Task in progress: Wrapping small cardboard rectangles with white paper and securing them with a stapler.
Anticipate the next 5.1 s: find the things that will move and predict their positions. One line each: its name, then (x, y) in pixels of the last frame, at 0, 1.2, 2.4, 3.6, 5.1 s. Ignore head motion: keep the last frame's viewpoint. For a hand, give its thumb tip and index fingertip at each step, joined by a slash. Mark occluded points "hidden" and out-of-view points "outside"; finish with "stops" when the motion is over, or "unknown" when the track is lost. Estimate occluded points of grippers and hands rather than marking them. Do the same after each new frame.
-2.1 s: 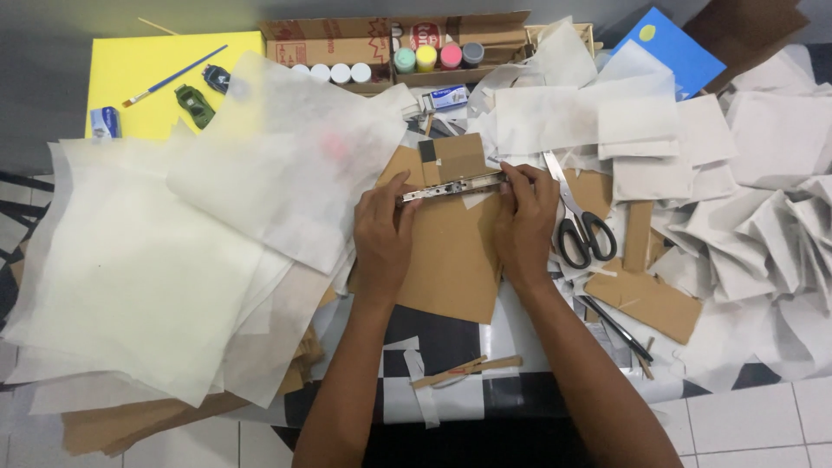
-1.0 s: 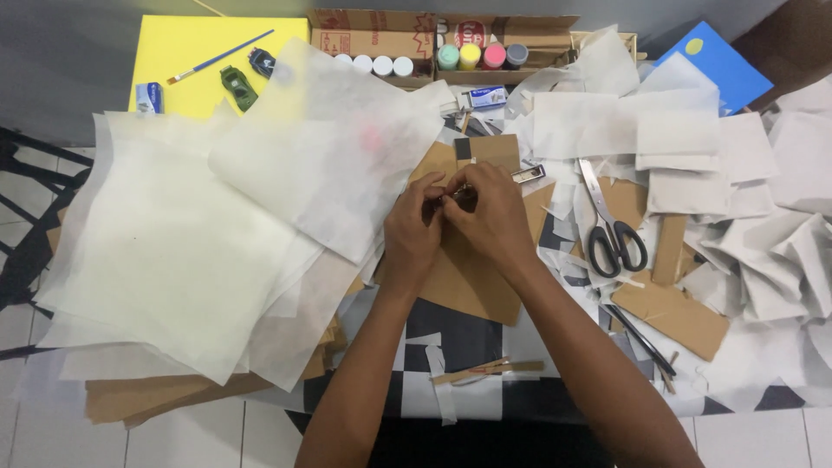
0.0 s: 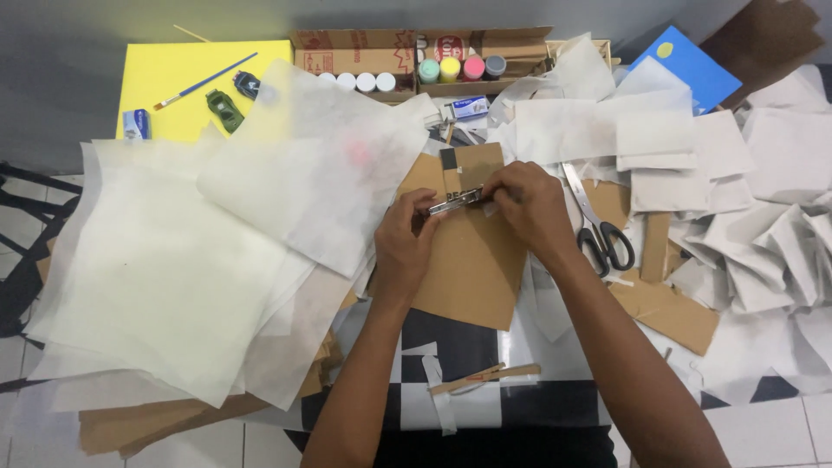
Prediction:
right hand: (496, 191)/(488, 191) (483, 187)/(475, 185) (457, 108)/(449, 107) (459, 118)/(456, 113) (459, 101)/(454, 101)

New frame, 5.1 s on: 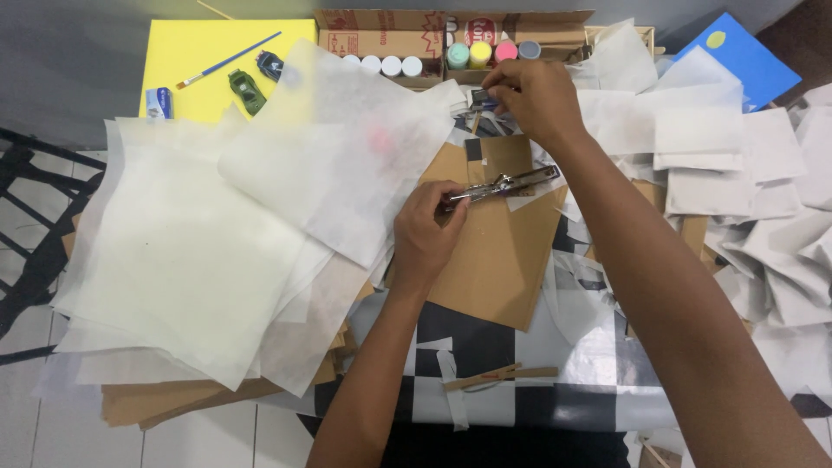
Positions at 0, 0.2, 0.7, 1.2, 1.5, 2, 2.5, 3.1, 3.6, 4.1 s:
metal stapler with purple ends: (501, 186) (501, 186) (487, 192) (472, 195) (468, 195) (477, 194) (475, 192) (490, 188) (500, 185) (498, 185)
small strip of staples: (480, 97) (483, 95) (479, 169) hidden hidden hidden hidden hidden hidden hidden
right hand: (491, 89)/(486, 89) (494, 85)/(488, 85) (489, 171)/(479, 159) (483, 186)/(481, 181) (484, 186)/(483, 185) (493, 194)/(492, 183) (482, 201)/(481, 191) (507, 199)/(517, 169) (480, 221)/(476, 196) (495, 217)/(490, 184)

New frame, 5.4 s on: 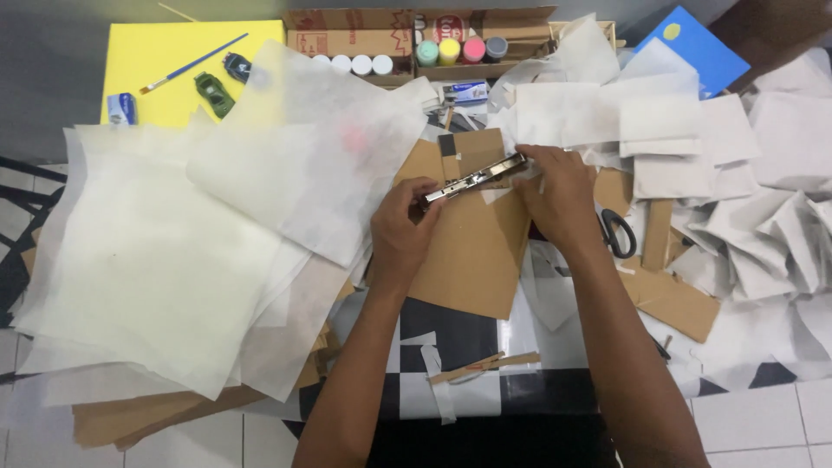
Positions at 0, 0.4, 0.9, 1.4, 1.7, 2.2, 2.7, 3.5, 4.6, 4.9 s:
metal stapler with purple ends: (474, 179) (477, 176) (451, 193) (468, 187) (469, 184) (478, 178) (487, 166) (485, 185) (497, 178) (499, 185)
left hand: (445, 198)/(434, 185) (446, 199)/(433, 187) (448, 200)/(429, 178) (449, 197)/(414, 167) (449, 196)/(417, 169) (442, 193)/(415, 169) (434, 192)/(415, 167) (461, 211)/(446, 177) (436, 196)/(434, 168) (438, 196)/(438, 171)
right hand: (522, 183)/(521, 150) (504, 169)/(505, 142) (456, 206)/(447, 165) (462, 179)/(467, 163) (462, 175)/(469, 164) (471, 166)/(477, 155) (482, 154)/(489, 139) (472, 180)/(488, 161) (470, 205)/(468, 183) (471, 210)/(472, 185)

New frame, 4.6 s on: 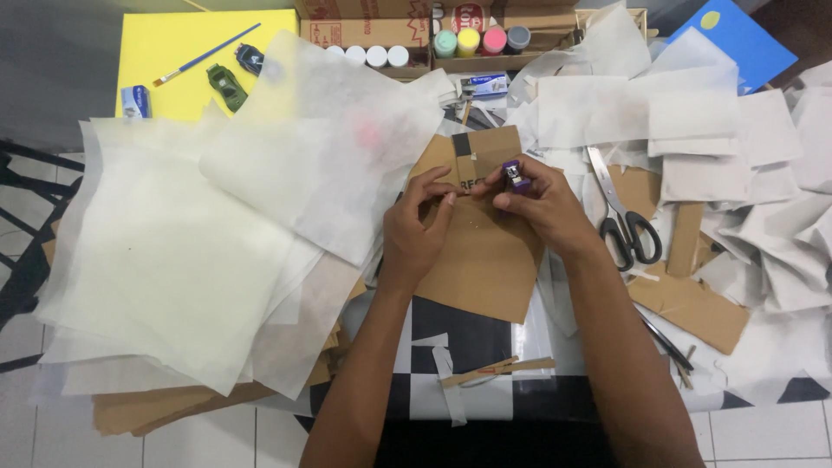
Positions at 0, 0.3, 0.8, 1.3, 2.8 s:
metal stapler with purple ends: (515, 177) (516, 184) (515, 192) (529, 181) (606, 161)
left hand: (450, 195)/(449, 165) (452, 195)/(452, 168) (452, 194)/(453, 167) (454, 194)/(454, 169) (392, 212)/(375, 179)
right hand: (485, 204)/(484, 181) (486, 210)/(488, 183) (484, 215)/(485, 195) (539, 172)/(501, 151) (582, 152)/(589, 150)

